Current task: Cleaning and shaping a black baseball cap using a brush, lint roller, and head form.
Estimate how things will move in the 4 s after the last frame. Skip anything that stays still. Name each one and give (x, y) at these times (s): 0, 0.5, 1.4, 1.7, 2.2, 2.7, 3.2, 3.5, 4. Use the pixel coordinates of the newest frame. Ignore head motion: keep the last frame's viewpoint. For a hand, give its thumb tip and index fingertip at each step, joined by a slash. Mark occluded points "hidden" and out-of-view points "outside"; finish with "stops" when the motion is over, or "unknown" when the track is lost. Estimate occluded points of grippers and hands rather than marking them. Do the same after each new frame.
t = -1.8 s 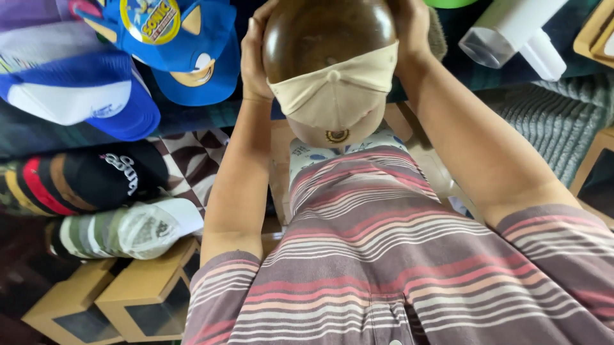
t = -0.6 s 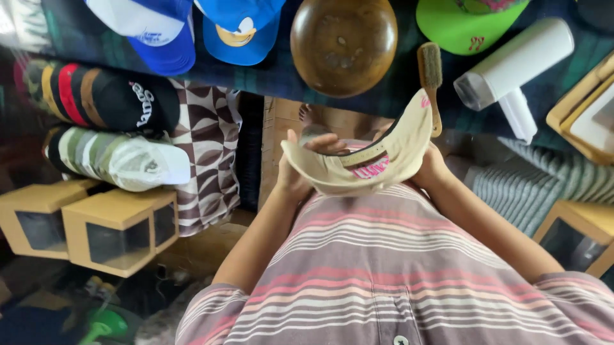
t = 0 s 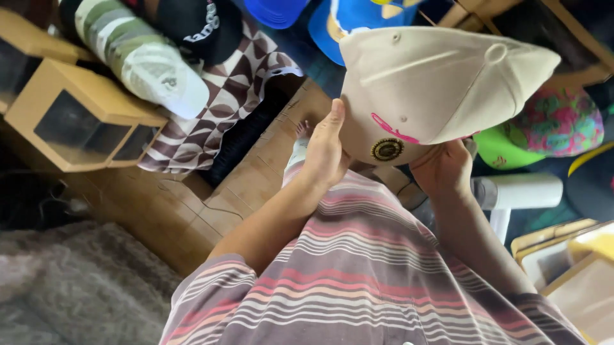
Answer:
beige cap with pink lettering: (432, 91) (250, 44) (204, 28) stops
wooden head form: (432, 95) (432, 95) (432, 95) (432, 95) (432, 95) (432, 95) (435, 93) (432, 96) (479, 103)
left hand: (339, 97)/(366, 107) (236, 80)/(247, 76) (212, 64)/(202, 62) (218, 70)/(209, 71) (247, 65)/(253, 62) (377, 102)/(386, 79) (433, 77)/(425, 48) (435, 79)/(430, 48) (507, 164)/(520, 160)
right hand: (443, 119)/(423, 103) (299, 53)/(298, 29) (238, 30)/(249, 13) (239, 33)/(245, 17) (305, 94)/(305, 82) (408, 174)/(424, 159) (449, 124)/(480, 110) (455, 128)/(479, 113) (584, 220)/(572, 217)

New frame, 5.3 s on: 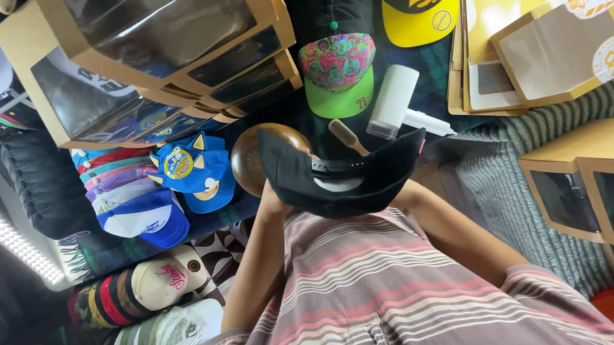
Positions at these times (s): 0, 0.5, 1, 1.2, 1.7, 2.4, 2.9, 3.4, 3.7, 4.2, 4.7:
black baseball cap with white lettering: (338, 177) (307, 218) (281, 163) (293, 163) (292, 162) (292, 160) (299, 160) (312, 154) (315, 156) (299, 158) (284, 165)
wooden brush: (348, 138) (348, 138) (348, 138) (348, 138) (348, 138) (348, 138) (348, 138) (348, 138) (348, 138) (354, 137) (372, 151)
left hand: (307, 176)/(305, 147) (254, 210)/(252, 182) (221, 201)/(221, 188) (241, 203)/(243, 199) (274, 205)/(271, 212) (233, 155)/(237, 139) (237, 137)/(255, 125) (264, 190)/(270, 186) (277, 200)/(284, 202) (296, 212)/(285, 205) (293, 209)/(262, 201)
right hand: (360, 187)/(350, 177) (298, 227)/(285, 214) (269, 125)/(263, 106) (269, 110)/(266, 106) (263, 125)/(258, 121) (276, 127)/(268, 119) (282, 127)/(274, 120) (335, 179)/(337, 166) (333, 189)/(338, 178) (361, 164)/(360, 141) (388, 169)/(381, 143)

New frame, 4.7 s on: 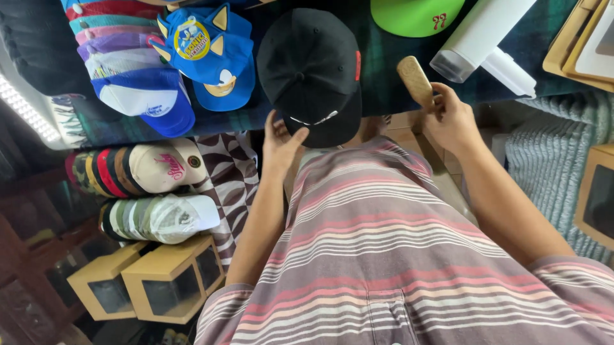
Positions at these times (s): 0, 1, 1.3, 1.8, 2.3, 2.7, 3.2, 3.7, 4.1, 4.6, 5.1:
black baseball cap with white lettering: (311, 77) (308, 76) (312, 80) (318, 77) (327, 78) (321, 77) (319, 76) (318, 87) (320, 88) (319, 69) (319, 87)
wooden brush: (420, 88) (358, 142) (489, 28) (370, 84) (346, 74) (374, 99) (326, 72) (254, 60) (259, 71) (253, 123) (217, 115)
left hand: (308, 131)/(276, 112) (292, 123)/(288, 114) (292, 124)/(291, 115) (305, 126)/(298, 114) (303, 127)/(307, 113) (302, 127)/(303, 119) (293, 127)/(297, 119) (298, 128)/(299, 122) (309, 135)/(309, 124) (311, 131)/(309, 117) (309, 133)/(313, 129)
right hand: (430, 115)/(434, 81) (398, 137)/(370, 131) (496, 65)/(487, 43) (378, 111)/(390, 85) (367, 106)/(370, 82) (383, 124)/(401, 101) (350, 98)/(357, 69) (285, 50)/(292, 43) (299, 61)/(291, 59) (266, 113)/(279, 101) (262, 120)/(261, 110)

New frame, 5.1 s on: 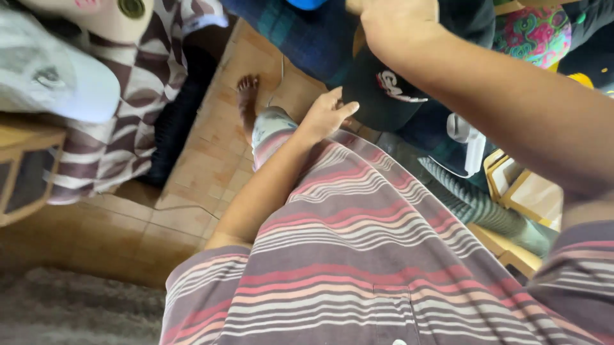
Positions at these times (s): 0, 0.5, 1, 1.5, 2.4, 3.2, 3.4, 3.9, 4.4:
black baseball cap with white lettering: (408, 72) (417, 75) (400, 77) (386, 71) (392, 62) (398, 58) (389, 65) (400, 62) (402, 64)
wooden brush: (355, 6) (381, 139) (360, 72) (382, 130) (385, 142) (461, 90) (478, 51) (485, 18) (476, 29)
left hand: (356, 103)/(359, 101) (338, 54)/(367, 80) (351, 47)/(362, 77) (360, 72)/(356, 81) (357, 66)/(354, 78) (359, 86)/(357, 80) (357, 87)/(355, 81) stops
right hand: (381, 59)/(371, 45) (384, 167)/(385, 146) (361, 118)/(366, 93) (361, 148)/(387, 139) (358, 163)/(376, 150) (455, 113)/(465, 96) (487, 89)/(497, 69) (503, 55)/(504, 33) (507, 55)/(507, 25)

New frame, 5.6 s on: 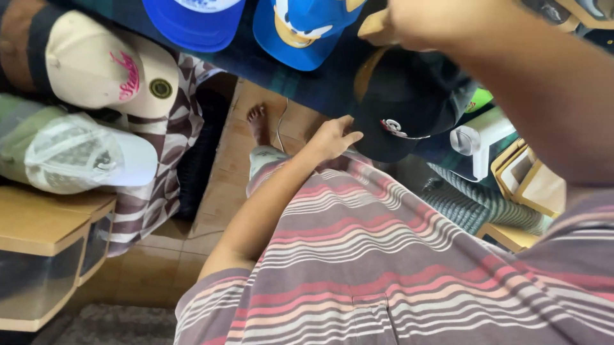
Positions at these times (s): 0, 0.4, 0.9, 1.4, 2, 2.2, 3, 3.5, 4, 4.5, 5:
black baseball cap with white lettering: (413, 99) (406, 110) (419, 89) (406, 95) (385, 98) (387, 95) (381, 95) (379, 92) (380, 98) (400, 100) (402, 97)
wooden brush: (380, 27) (361, 64) (355, 110) (433, 24) (449, 62) (464, 72) (489, 69) (450, 118) (490, 94) (444, 96) (388, 159)
left hand: (361, 135)/(358, 133) (360, 137)/(357, 132) (355, 138)/(350, 130) (354, 134)/(347, 130) (352, 135)/(350, 130) (352, 134)/(349, 128) (356, 113)/(352, 106) (354, 116)/(350, 113) (357, 115)/(350, 109) (367, 118)/(358, 113) (364, 125)/(355, 115)
right hand: (399, 46)/(409, 42) (390, 68)/(386, 62) (385, 104)/(388, 108) (468, 38)/(459, 32) (461, 95)/(466, 75) (463, 102)/(468, 80) (497, 84)/(490, 68) (443, 145)/(450, 128) (480, 130)/(497, 111) (437, 130)/(436, 123) (364, 180)/(388, 172)

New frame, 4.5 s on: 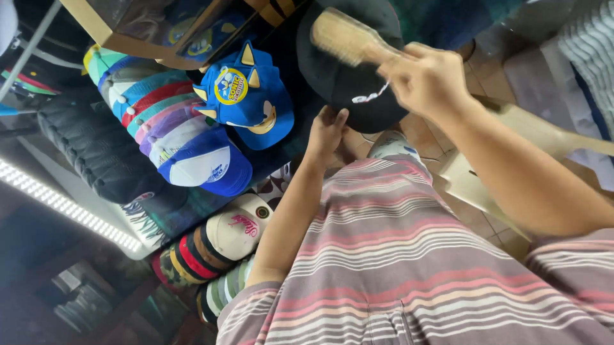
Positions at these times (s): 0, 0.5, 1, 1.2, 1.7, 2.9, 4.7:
black baseball cap with white lettering: (353, 65) (354, 60) (343, 58) (347, 64) (347, 61) (339, 51) (351, 62)
wooden brush: (353, 40) (406, 105) (401, 99) (404, 150) (352, 121) (404, 45) outside
left hand: (346, 109)/(341, 110) (352, 113)/(344, 112) (342, 106)/(336, 107) (341, 107)/(338, 106) (329, 114)/(339, 113) (338, 107)/(335, 106) (345, 106)/(341, 110)
right hand: (386, 60)/(377, 60) (409, 140)/(418, 114) (399, 137)/(404, 111) (414, 182)/(408, 165) (385, 140)/(380, 139) (395, 77)/(413, 54) (350, 19)/(359, 24)

